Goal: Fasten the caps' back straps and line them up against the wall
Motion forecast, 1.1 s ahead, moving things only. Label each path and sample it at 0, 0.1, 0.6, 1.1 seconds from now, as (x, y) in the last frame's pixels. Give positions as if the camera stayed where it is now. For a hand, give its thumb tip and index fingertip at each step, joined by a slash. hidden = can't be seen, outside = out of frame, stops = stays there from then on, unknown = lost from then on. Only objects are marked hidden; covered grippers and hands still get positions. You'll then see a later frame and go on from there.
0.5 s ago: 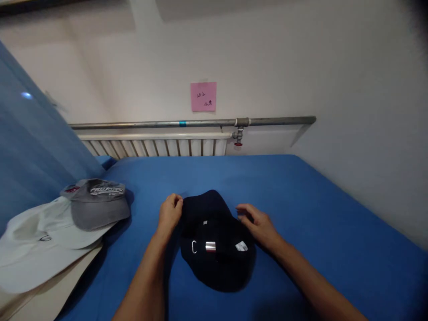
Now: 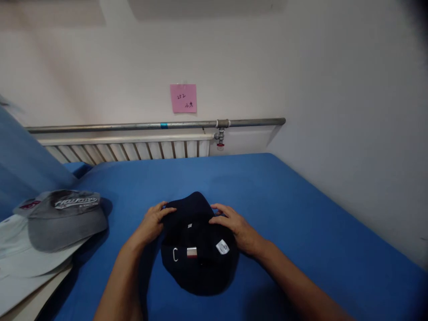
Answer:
black baseball cap: (199, 243) (196, 246) (191, 222) (186, 200)

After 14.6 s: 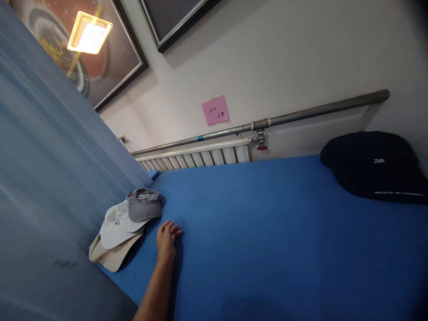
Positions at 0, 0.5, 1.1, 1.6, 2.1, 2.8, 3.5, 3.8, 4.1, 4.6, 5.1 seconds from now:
gray baseball cap: (144, 204) (161, 198) (183, 189) (245, 212) (224, 219) (207, 227) (194, 227) (189, 227) (198, 234) (201, 236) (202, 236)

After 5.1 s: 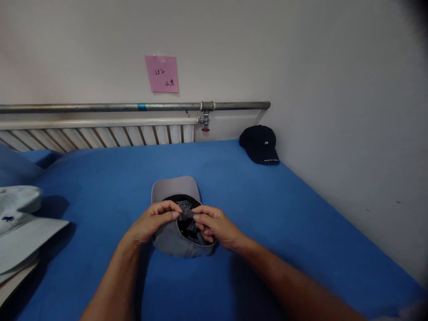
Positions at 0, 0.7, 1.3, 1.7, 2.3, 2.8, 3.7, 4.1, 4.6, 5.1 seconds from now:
left hand: (180, 213)/(181, 213) (183, 215)/(184, 216) (185, 219)/(184, 219) (185, 220)/(184, 220) (188, 221)/(186, 219) (190, 224)/(184, 219) (185, 229)/(185, 227) (188, 230)/(187, 229) (189, 235)/(189, 233) (192, 231)/(193, 225)
right hand: (192, 216)/(191, 218) (191, 221)/(193, 224) (189, 223)/(189, 227) (190, 225)/(191, 229) (191, 221)/(188, 215) (190, 222)/(191, 220) (193, 226)/(194, 230) (194, 231)/(195, 233) (192, 235)/(197, 236) (197, 227)/(200, 228)

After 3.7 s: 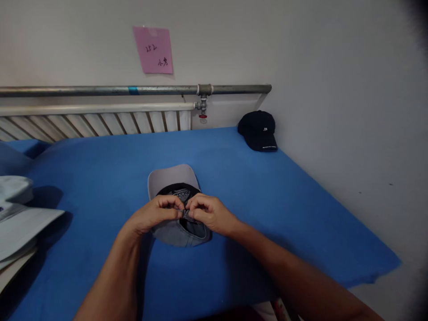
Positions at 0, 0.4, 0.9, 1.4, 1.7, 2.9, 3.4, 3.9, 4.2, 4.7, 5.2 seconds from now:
left hand: (183, 215)/(183, 213) (186, 215)/(185, 215) (187, 220)/(187, 219) (190, 216)/(191, 210) (192, 215)/(192, 209) (194, 219)/(193, 211) (198, 214)/(199, 208) (198, 214)/(200, 210) (196, 210)/(192, 202) (191, 207)/(187, 208) (188, 207)/(182, 211)
right hand: (191, 212)/(192, 215) (192, 216)/(193, 218) (190, 220)/(195, 221) (195, 213)/(198, 213) (196, 210)/(198, 209) (199, 209)/(200, 210) (201, 207)/(200, 208) (200, 209)/(201, 209) (197, 215)/(195, 206) (197, 215)/(192, 208) (196, 216)/(190, 208)

